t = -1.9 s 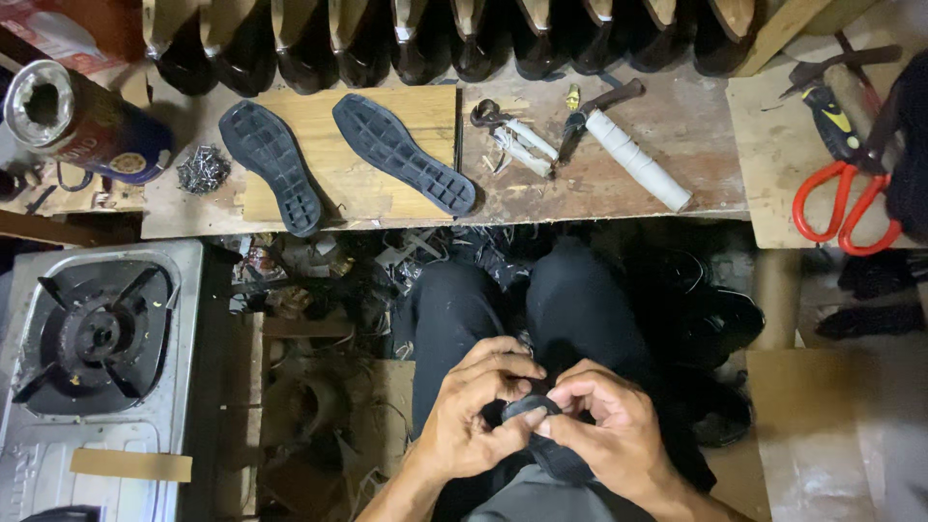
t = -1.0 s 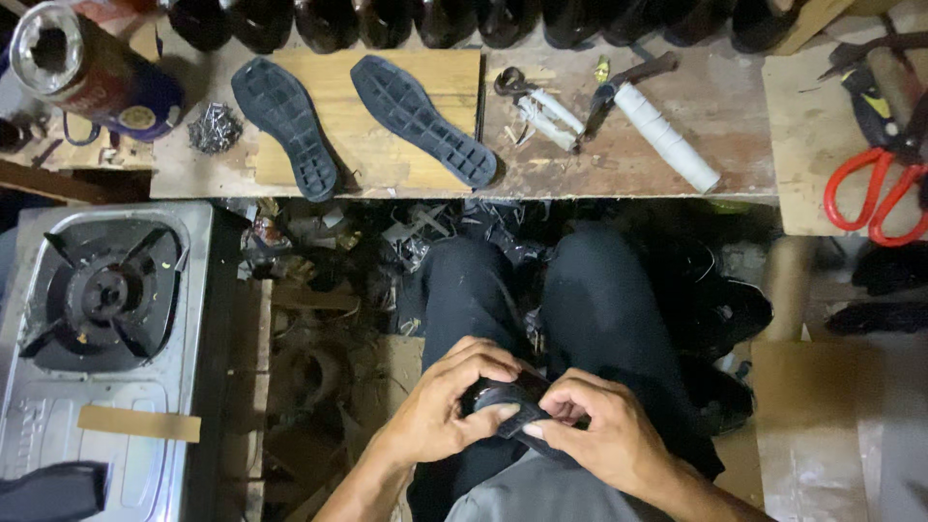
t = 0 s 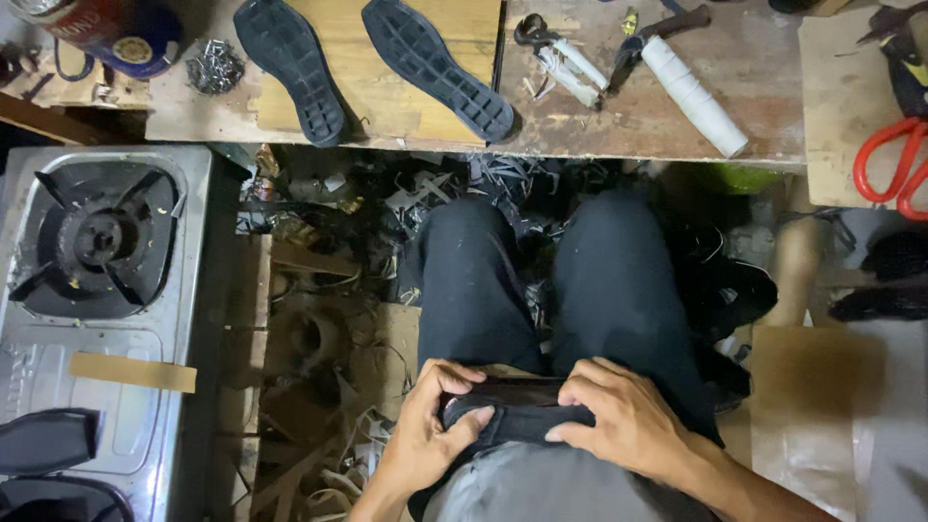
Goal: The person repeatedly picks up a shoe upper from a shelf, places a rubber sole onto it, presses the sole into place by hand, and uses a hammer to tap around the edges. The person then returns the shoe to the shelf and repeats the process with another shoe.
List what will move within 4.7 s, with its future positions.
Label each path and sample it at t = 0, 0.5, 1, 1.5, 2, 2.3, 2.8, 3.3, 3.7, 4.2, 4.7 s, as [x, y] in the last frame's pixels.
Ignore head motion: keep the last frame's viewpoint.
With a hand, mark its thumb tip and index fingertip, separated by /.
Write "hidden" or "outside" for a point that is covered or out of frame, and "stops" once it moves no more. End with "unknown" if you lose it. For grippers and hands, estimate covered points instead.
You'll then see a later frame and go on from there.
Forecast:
dark brown shoe on a last with black rubber sole: [519, 406] [520, 409] [567, 406] [567, 418] [561, 436] [550, 438] [551, 435] [547, 337] [530, 341] [548, 340] [558, 346]
left hand: [488, 414]/[465, 392] [486, 434]/[464, 409] [575, 437]/[567, 366] [565, 454]/[572, 383] [558, 471]/[570, 398] [558, 469]/[572, 400] [559, 471]/[571, 400] [493, 359]/[472, 312] [482, 368]/[485, 324] [542, 372]/[545, 327] [538, 369]/[540, 333]
right hand: [556, 432]/[572, 405] [548, 422]/[574, 401] [589, 424]/[594, 385] [603, 437]/[612, 413] [590, 461]/[597, 417] [571, 453]/[580, 421] [605, 437]/[598, 418] [604, 371]/[603, 316] [564, 357]/[568, 324] [553, 363]/[568, 356] [584, 373]/[582, 335]

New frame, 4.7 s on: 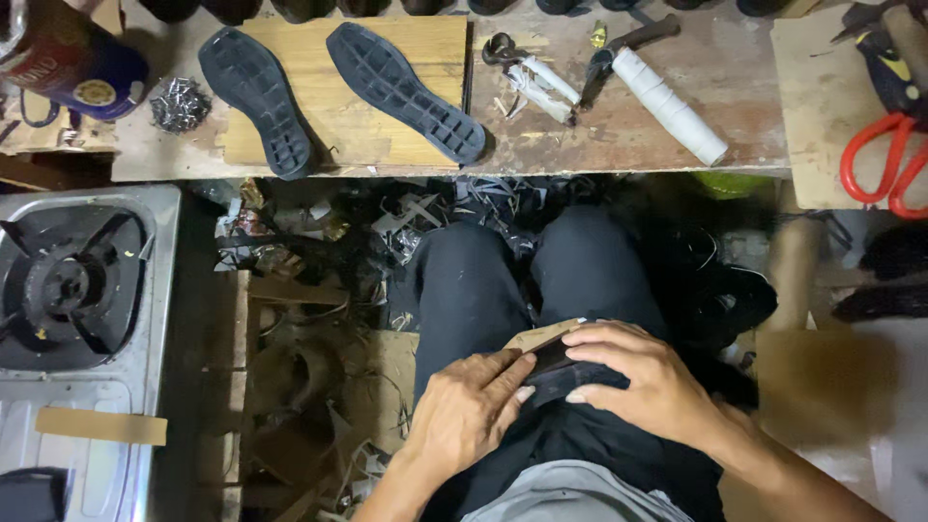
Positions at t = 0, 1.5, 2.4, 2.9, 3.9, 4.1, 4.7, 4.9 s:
dark brown shoe on a last with black rubber sole: [548, 370] [538, 367] [508, 407] [544, 421] [558, 401] [561, 395] [563, 387] [552, 376]
cobbler's hammer with white-wrapped handle: [650, 88] [650, 88] [650, 88] [664, 341] [678, 426] [678, 412] [669, 349] [710, 388]
left hand: [528, 396]/[528, 357] [493, 414]/[465, 349] [466, 300]/[504, 299] [529, 291]/[542, 292] [561, 313]/[556, 313] [573, 320]/[557, 312] [605, 349]/[562, 290] [607, 370]/[572, 293]
right hand: [578, 398]/[573, 357] [580, 382]/[580, 336] [617, 116]/[637, 69] [657, 297]/[652, 238] [616, 390]/[618, 381] [616, 375]/[610, 364] [609, 315]/[598, 310] [653, 368]/[644, 337]

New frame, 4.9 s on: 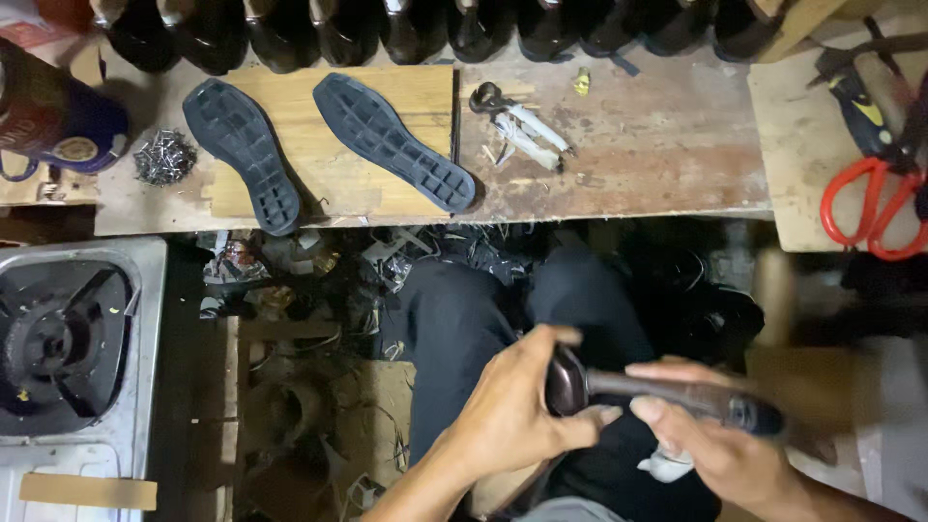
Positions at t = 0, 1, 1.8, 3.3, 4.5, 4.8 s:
dark brown shoe on a last with black rubber sole: [548, 428] outside [629, 497] [539, 388] [552, 421] [559, 410]
cobbler's hammer with white-wrapped handle: [703, 428] outside [780, 520] [653, 436] [676, 438] [681, 405]
left hand: [602, 422]/[564, 341] outside/[671, 514] outside/[652, 497] [531, 397]/[561, 404] [553, 350]/[549, 341] [558, 358]/[555, 345]
right hand: [646, 412]/[636, 379] outside [704, 485]/[700, 418] [602, 392]/[598, 382] [618, 405]/[606, 387] [639, 382]/[622, 369]

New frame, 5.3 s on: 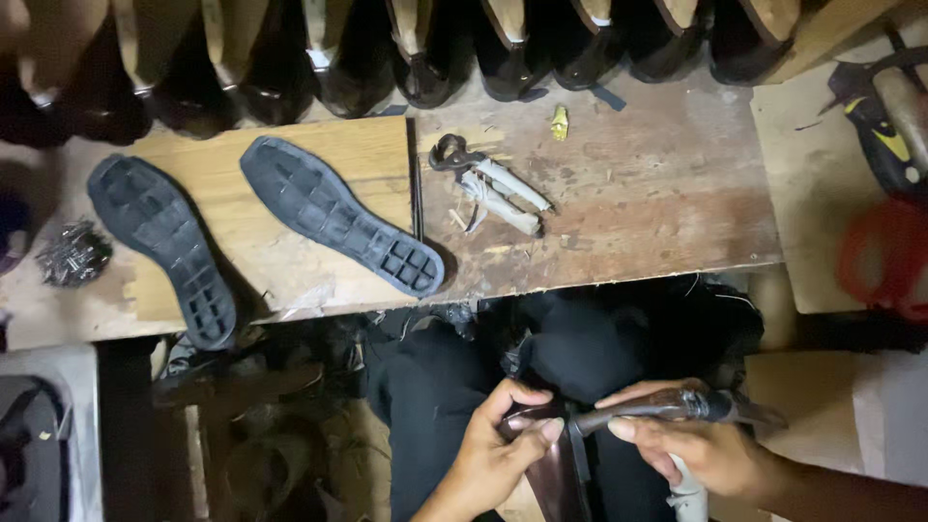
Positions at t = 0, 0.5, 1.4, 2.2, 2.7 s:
dark brown shoe on a last with black rubber sole: [551, 479] outside outside [523, 456] [534, 437]
cobbler's hammer with white-wrapped handle: [690, 447] outside outside outside [679, 512]
left hand: [557, 431]/[548, 406] outside outside [505, 483]/[547, 469] [546, 486]/[540, 448]
right hand: [625, 428]/[603, 408] outside outside outside/[598, 464] [611, 496]/[591, 473]

